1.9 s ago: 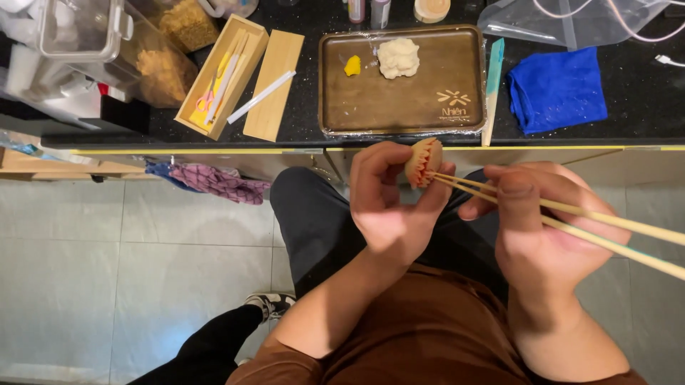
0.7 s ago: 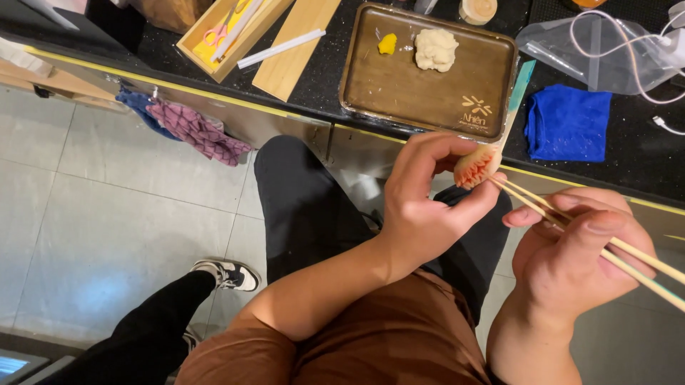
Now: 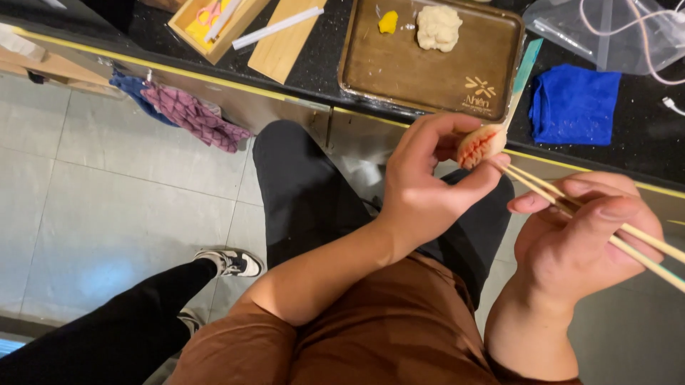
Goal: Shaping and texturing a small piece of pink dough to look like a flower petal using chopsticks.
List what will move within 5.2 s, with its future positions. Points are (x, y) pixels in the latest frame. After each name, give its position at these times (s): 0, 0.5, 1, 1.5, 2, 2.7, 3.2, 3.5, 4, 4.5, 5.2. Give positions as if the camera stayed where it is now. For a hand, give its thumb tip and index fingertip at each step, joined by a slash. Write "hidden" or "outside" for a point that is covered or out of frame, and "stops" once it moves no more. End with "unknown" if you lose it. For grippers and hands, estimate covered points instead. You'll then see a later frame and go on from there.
flower-shaped dough piece: (481, 145) (485, 155) (490, 161) (488, 161) (467, 133) (462, 141) (461, 148) (463, 148) (463, 148) (500, 160) (445, 154)
pair of wooden chopsticks: (599, 222) (603, 216) (604, 216) (602, 214) (648, 191) (637, 163) (639, 118) (640, 117) (651, 121) (638, 138) (529, 114)
left hand: (496, 164)/(479, 129) (499, 171)/(485, 124) (501, 180)/(494, 135) (500, 179)/(494, 135) (474, 146)/(466, 119) (462, 144)/(460, 127) (461, 151)/(456, 133) (462, 151)/(459, 132) (464, 153)/(460, 132) (504, 176)/(499, 138) (461, 176)/(439, 131)
right hand: (625, 202)/(571, 188) (625, 194)/(609, 199) (642, 201)/(592, 198) (637, 196)/(588, 193) (667, 163)/(637, 171) (627, 133)/(616, 141) (617, 95)/(612, 105) (616, 97)/(612, 103) (626, 100)/(625, 108) (580, 113)/(575, 115) (471, 94)/(477, 94)

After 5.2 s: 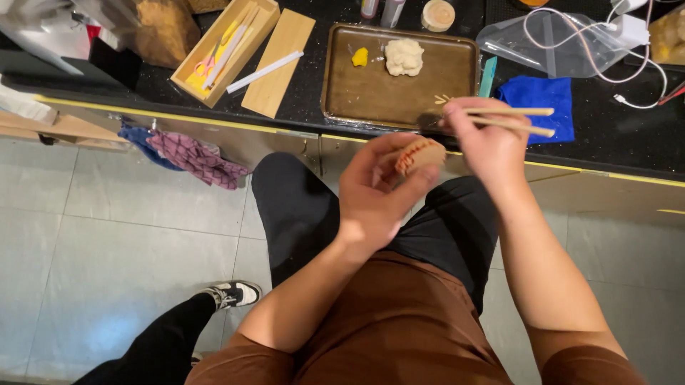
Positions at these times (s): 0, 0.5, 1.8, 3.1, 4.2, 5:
flower-shaped dough piece: (421, 157) (414, 142) (437, 160) (443, 159) (416, 151) (417, 157)
pair of wooden chopsticks: (495, 119) (564, 180) (548, 229) (561, 228) (555, 196) (550, 208)
left hand: (437, 174)/(413, 138) (429, 149)/(403, 126) (449, 167)/(426, 143) (455, 164)/(436, 144) (431, 158)/(401, 137) (435, 160)/(403, 149)
right hand: (442, 108)/(447, 107) (538, 150)/(530, 148) (516, 204)/(520, 193) (526, 199)/(528, 195) (507, 169)/(498, 179) (525, 185)/(512, 177)

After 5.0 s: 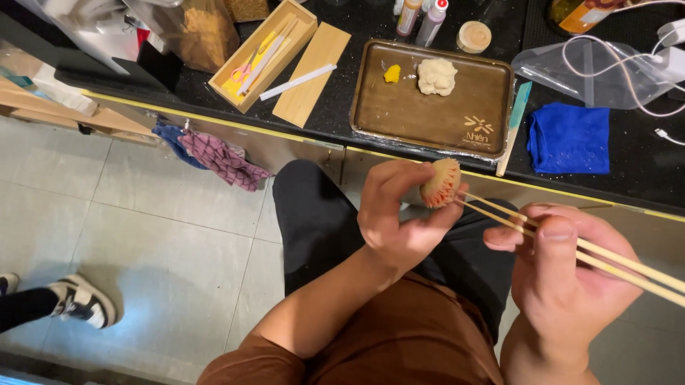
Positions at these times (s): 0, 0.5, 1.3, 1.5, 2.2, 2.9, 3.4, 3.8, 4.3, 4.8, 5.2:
flower-shaped dough piece: (441, 183) (440, 185) (439, 186) (438, 186) (438, 187) (434, 187) (435, 187) (433, 187) (429, 181) (417, 152) (428, 172)
pair of wooden chopsticks: (578, 248) (569, 246) (559, 242) (559, 246) (558, 248) (558, 251) (557, 257) (555, 257) (555, 258) (579, 227) outside
left hand: (460, 188)/(428, 175) (461, 190)/(428, 179) (459, 190)/(429, 178) (458, 193)/(427, 179) (459, 199)/(427, 182) (456, 194)/(422, 179) (456, 192)/(425, 179) (457, 193)/(424, 179) (450, 184)/(417, 171) (431, 163)/(407, 134) (424, 171)/(431, 148)
right hand: (553, 221)/(539, 211) (550, 217)/(529, 218) (542, 212)/(519, 214) (541, 213)/(517, 215) (543, 212)/(505, 219) (533, 212)/(501, 220) (536, 216)/(503, 220) (536, 220)/(503, 221) (543, 222)/(507, 225) (557, 194)/(537, 195) (639, 150)/(636, 156)

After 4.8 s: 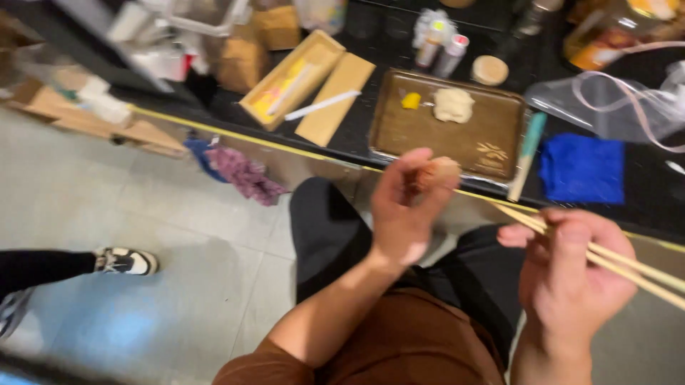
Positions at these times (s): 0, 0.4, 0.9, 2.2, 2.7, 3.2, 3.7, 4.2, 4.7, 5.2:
flower-shaped dough piece: (438, 174) (447, 194) (479, 210) (530, 225) (456, 172) (498, 182) (512, 199) stops
pair of wooden chopsticks: (595, 252) outside (655, 173) (548, 224) (613, 193) (616, 266) (614, 293) (610, 293) (603, 295) (613, 296)
left hand: (451, 185)/(428, 157) (444, 192)/(450, 172) (477, 211)/(483, 190) (532, 242)/(530, 188) (461, 178)/(443, 156) (512, 195)/(489, 166) (525, 213)/(499, 180) (526, 215)/(500, 183) (522, 215)/(496, 183) (521, 215)/(494, 183)
right hand: (573, 220)/(553, 220) (656, 184)/(653, 190) (630, 158)/(627, 168) (483, 212)/(488, 206) (556, 163)/(550, 166) (608, 242)/(604, 236) (612, 272)/(606, 262) (606, 274)/(603, 262) (590, 272)/(591, 262) (614, 276)/(613, 270)

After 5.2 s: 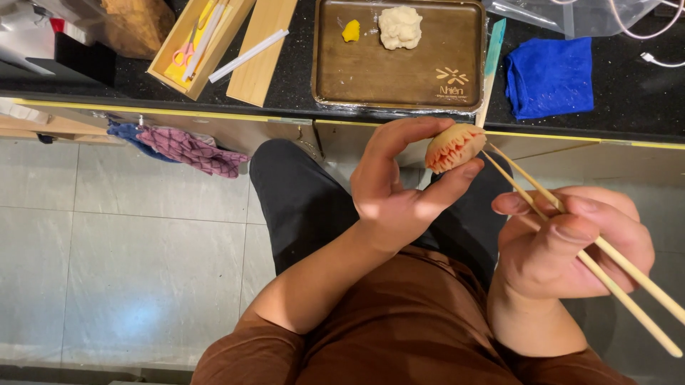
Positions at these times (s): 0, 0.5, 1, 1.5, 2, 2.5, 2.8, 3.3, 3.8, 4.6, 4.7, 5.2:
flower-shaped dough piece: (455, 148) (461, 153) (458, 153) (421, 138) (408, 127) (417, 126) (417, 128) (426, 144) (432, 126) (431, 133) stops
pair of wooden chopsticks: (579, 235) (573, 237) (566, 236) (575, 187) (572, 159) (483, 158) (470, 158) (477, 156) (594, 177) (565, 186) (562, 187) (557, 186)
left hand: (473, 160)/(437, 128) (480, 168)/(441, 136) (476, 168)/(437, 133) (437, 150)/(400, 119) (401, 125)/(400, 114) (413, 127)/(411, 109) (416, 130)/(408, 109) (434, 154)/(413, 119) (444, 135)/(416, 111) (448, 145)/(416, 127) stops
right hand: (579, 215)/(578, 205) (566, 220)/(565, 201) (558, 216)/(557, 201) (524, 150)/(520, 169) (527, 129)/(518, 147) (452, 166)/(435, 140) (446, 167)/(430, 138) (458, 161)/(439, 138) (553, 155)/(541, 153) (538, 151)/(520, 156) (537, 154)/(522, 158) (530, 154)/(512, 154)

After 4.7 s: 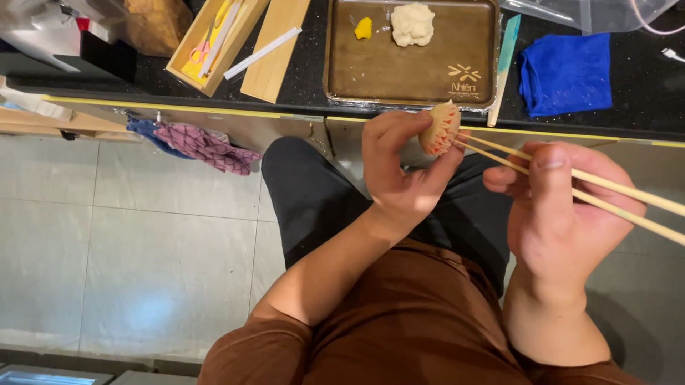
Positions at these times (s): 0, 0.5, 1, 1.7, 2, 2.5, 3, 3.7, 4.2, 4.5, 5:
pair of wooden chopsticks: (574, 182) (568, 181) (567, 195) (576, 207) (567, 205) (566, 207) (566, 210) (569, 211) (566, 205) (569, 206) (568, 218)
left hand: (456, 140)/(423, 121) (454, 143)/(424, 122) (457, 143)/(423, 129) (459, 153)/(424, 146) (461, 153)/(425, 145) (459, 155)/(427, 145) (456, 151)/(426, 138) (453, 146)/(419, 131) (450, 144)/(420, 128) (453, 141)/(423, 127) (458, 143)/(424, 129)
right hand: (548, 148)/(533, 153) (541, 148)/(523, 149) (535, 156)/(515, 154) (543, 171)/(521, 164) (545, 166)/(514, 164) (539, 166)/(510, 173) (534, 163)/(508, 178) (533, 167)/(507, 164) (537, 156)/(512, 160) (545, 156)/(517, 170) (549, 170)/(506, 183)

